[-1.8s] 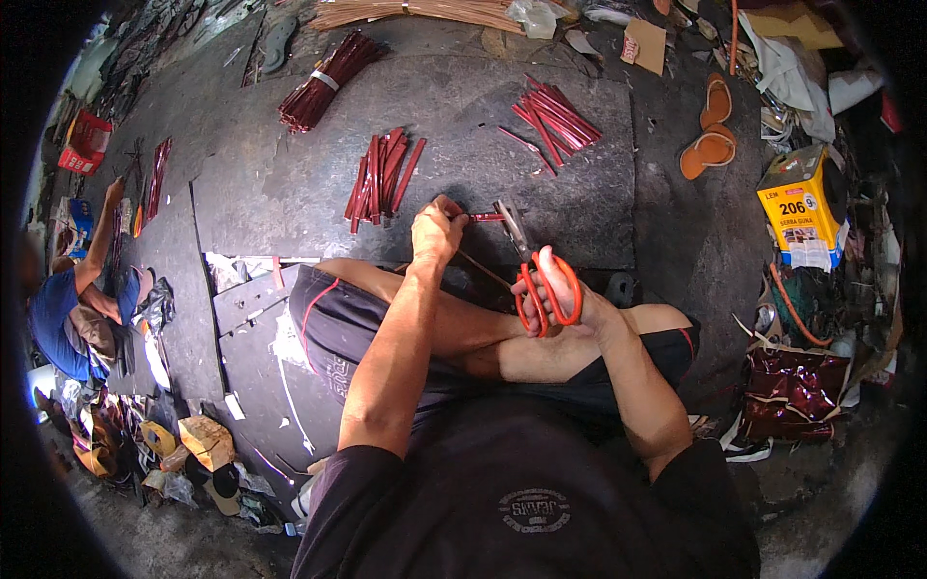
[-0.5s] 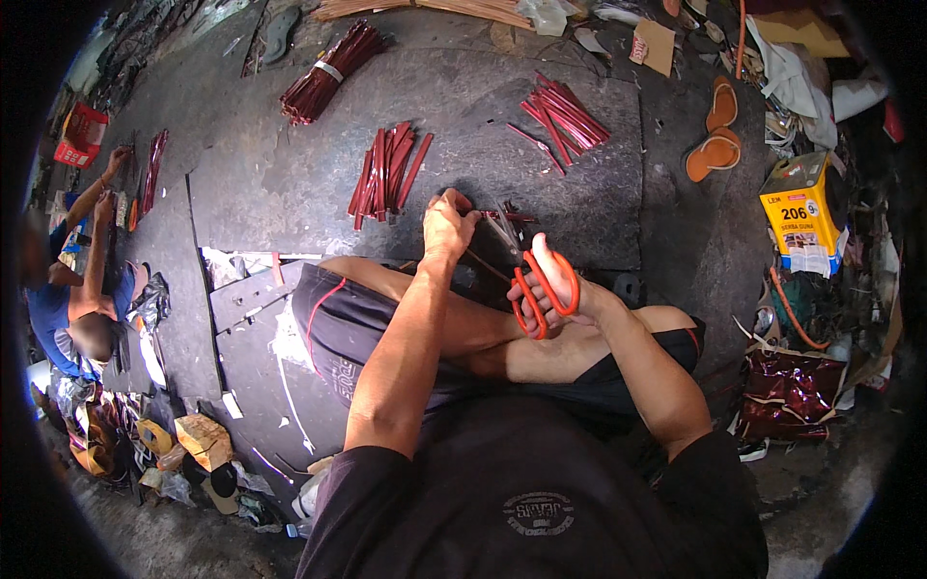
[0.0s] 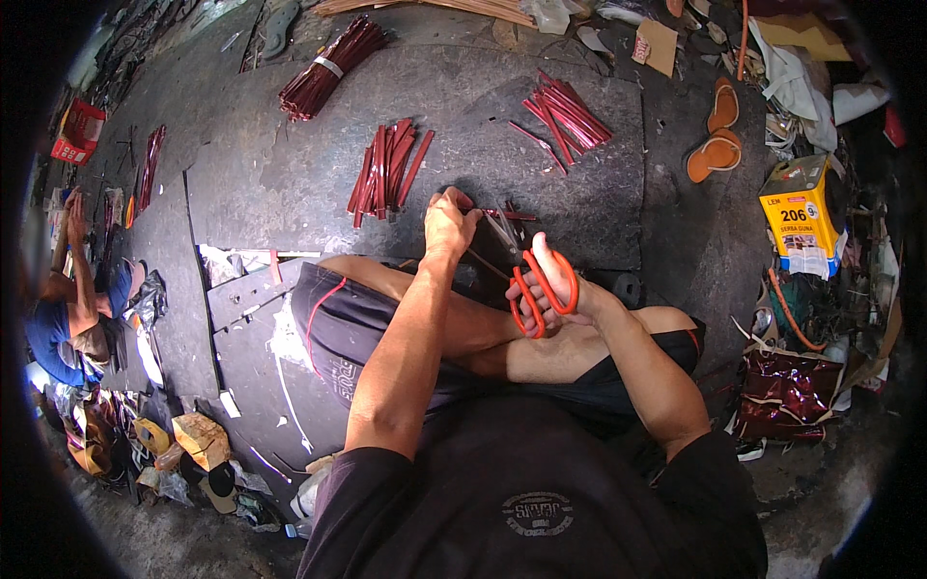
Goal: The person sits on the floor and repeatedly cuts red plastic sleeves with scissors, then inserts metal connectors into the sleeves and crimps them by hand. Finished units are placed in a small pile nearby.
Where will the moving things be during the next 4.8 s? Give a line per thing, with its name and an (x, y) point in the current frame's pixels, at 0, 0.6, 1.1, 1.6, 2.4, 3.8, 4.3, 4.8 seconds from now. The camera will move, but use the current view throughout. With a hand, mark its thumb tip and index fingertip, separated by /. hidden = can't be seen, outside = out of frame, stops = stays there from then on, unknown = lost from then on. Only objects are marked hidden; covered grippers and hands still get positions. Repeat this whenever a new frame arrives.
orange-handled scissors: (530, 269) (530, 268) (531, 269) (529, 267) (533, 255) (512, 218) (513, 232) (571, 288)
left hand: (478, 214)/(464, 204) (478, 214)/(465, 205) (481, 213)/(466, 205) (480, 213)/(467, 205) (473, 214)/(467, 205) (518, 232)/(548, 226) (505, 237)/(531, 242) (493, 221)/(487, 220)
right hand: (547, 233)/(514, 300) (544, 232)/(515, 299) (543, 234)/(517, 300) (539, 234)/(521, 300) (550, 202)/(522, 290) (518, 162)/(531, 262) (517, 183)/(530, 276) (574, 240)/(552, 319)

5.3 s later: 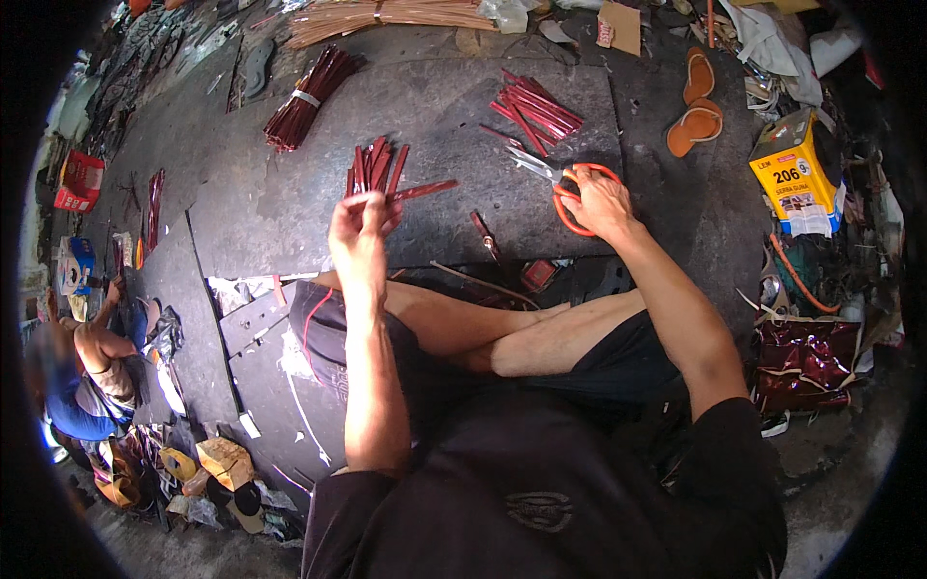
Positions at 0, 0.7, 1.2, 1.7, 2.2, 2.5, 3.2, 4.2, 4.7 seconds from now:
orange-handled scissors: (569, 185) (580, 201) stops
red plastic strip: (403, 195) (439, 222) (465, 206) (492, 205) (494, 210) (493, 208) (500, 211) stops
small metal connector: hidden hidden (527, 158) (500, 230) (508, 228) (512, 229) (510, 232) (513, 231) (514, 225)
left hand: (373, 195)/(376, 194) (407, 214)/(410, 208) (428, 218)/(430, 201) (456, 216)/(460, 195) (463, 218)/(469, 194) (453, 212)/(472, 197) (479, 220)/(470, 203) (497, 234)/(485, 217) (506, 247)/(479, 220)
right hand: (563, 200)/(581, 173) (528, 175)/(518, 164) (538, 165)/(535, 159) (521, 232)/(515, 218) (529, 236)/(519, 222) (535, 238)/(524, 224) (532, 241)/(520, 229) (529, 240)/(527, 222) (528, 242)/(531, 216)

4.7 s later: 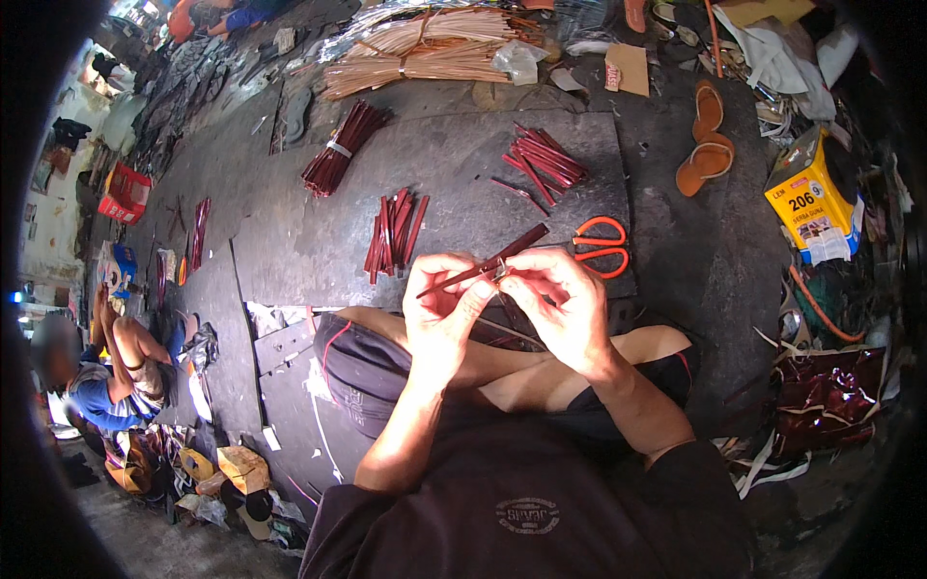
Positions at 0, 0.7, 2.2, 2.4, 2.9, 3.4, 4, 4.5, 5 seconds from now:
left hand: (490, 289)/(466, 266) (486, 293)/(473, 268) (454, 275)/(467, 259) (460, 271)/(472, 257) (474, 270)/(477, 255) (471, 268)/(479, 255) (479, 271)/(486, 257) (469, 265)/(482, 255) (462, 266)/(478, 256)
right hand: (511, 285)/(514, 263) (504, 289)/(503, 269) (521, 304)/(522, 288) (518, 297)/(513, 280) (522, 291)/(516, 277) stops

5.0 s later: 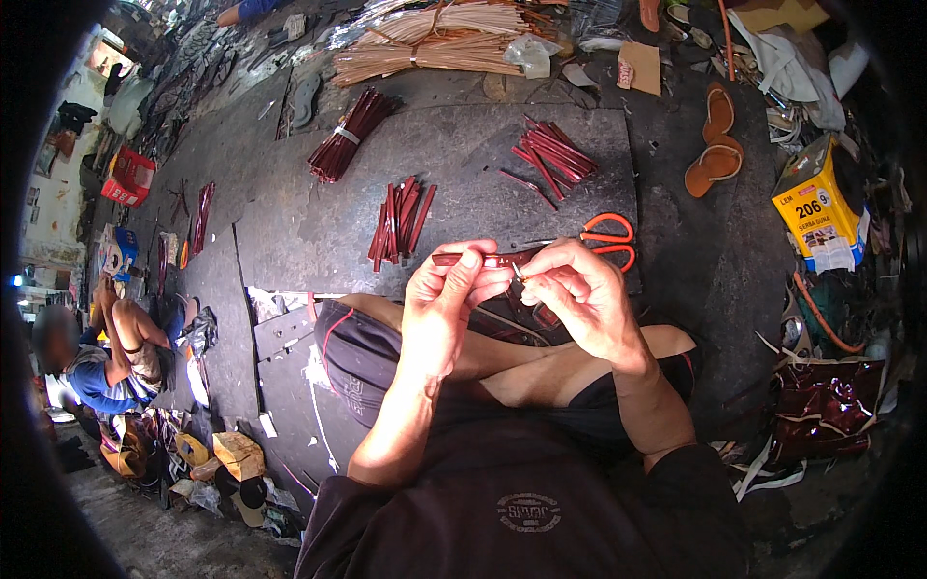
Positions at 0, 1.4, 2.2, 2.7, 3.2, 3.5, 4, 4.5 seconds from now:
small metal connector: (517, 271) (507, 278) (502, 277) (501, 276) (492, 265) stops
left hand: (470, 255)/(486, 246) (480, 263)/(489, 247) (486, 267)/(490, 250) (486, 269)/(487, 251) (493, 278)/(483, 247) (491, 281)/(481, 245) (486, 271)/(478, 251) (488, 271)/(483, 255)
right hand: (536, 283)/(527, 272) (525, 280)/(515, 267) (517, 275)/(513, 263) (514, 271)/(505, 264) (505, 273)/(500, 264) (505, 273)/(500, 262) (506, 281)/(500, 253) (508, 279)/(508, 263)

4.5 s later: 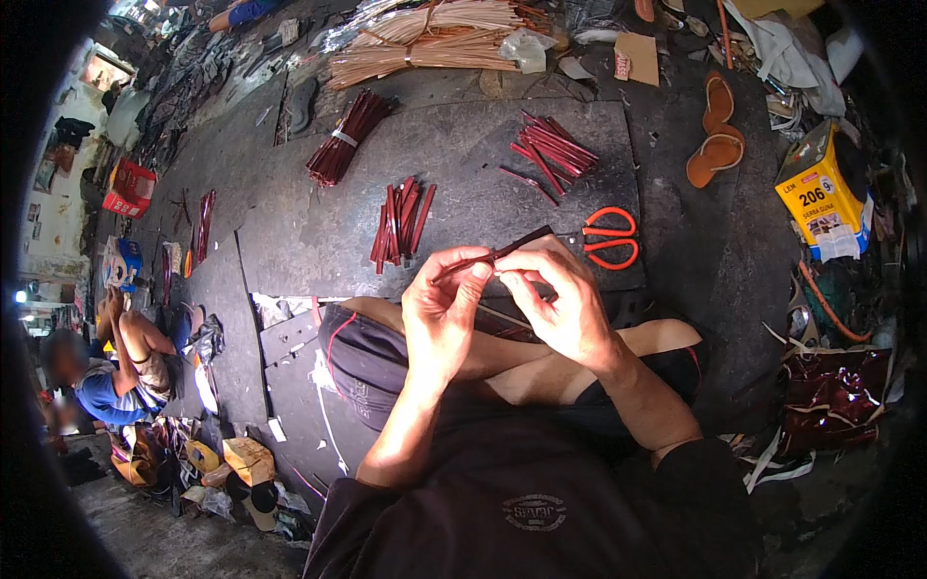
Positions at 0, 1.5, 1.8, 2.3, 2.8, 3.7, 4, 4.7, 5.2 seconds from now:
red plastic strip: (494, 255) (502, 260) (504, 261) (500, 268) (499, 268) (498, 265) (499, 267) (496, 275) (489, 295)
small metal connector: (494, 263) (508, 271) (503, 273) (498, 278) (499, 278) (502, 277) (500, 279) (494, 289) (490, 296)
left hand: (487, 271)/(482, 255) (489, 289)/(480, 259) (497, 289)/(490, 257) (495, 295)/(490, 262) (498, 297)/(489, 266) (498, 301)/(488, 261) (498, 301)/(488, 262) (495, 303)/(497, 272) (481, 310)/(475, 274)
right hand: (508, 278)/(508, 262) (512, 291)/(521, 263) (517, 288)/(519, 266) (516, 288)/(517, 265) (514, 290)/(513, 271) (513, 293)/(510, 274) (516, 292)/(512, 273) (507, 294)/(502, 276) (510, 305)/(509, 286)

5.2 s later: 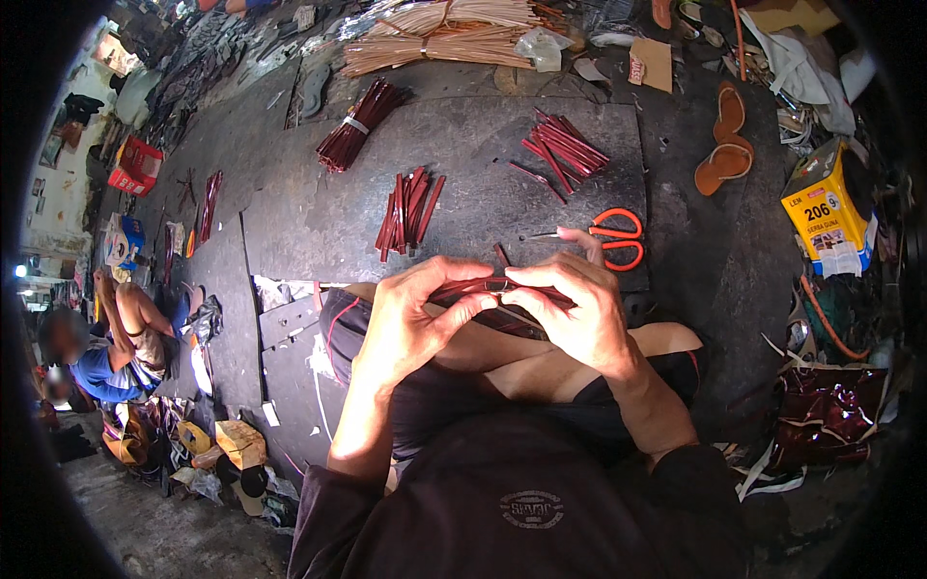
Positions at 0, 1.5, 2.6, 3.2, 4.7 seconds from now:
red plastic strip: (495, 285) (503, 274) (490, 277) (488, 270) (514, 270)
left hand: (487, 299)/(483, 263) (492, 276)/(489, 263) (490, 288)/(482, 272) (484, 282)/(481, 257) (498, 279)/(510, 269)
right hand: (516, 297)/(516, 277) (521, 279)/(520, 278) (509, 290)/(518, 271) (514, 283)/(508, 269) (544, 289)/(539, 274)

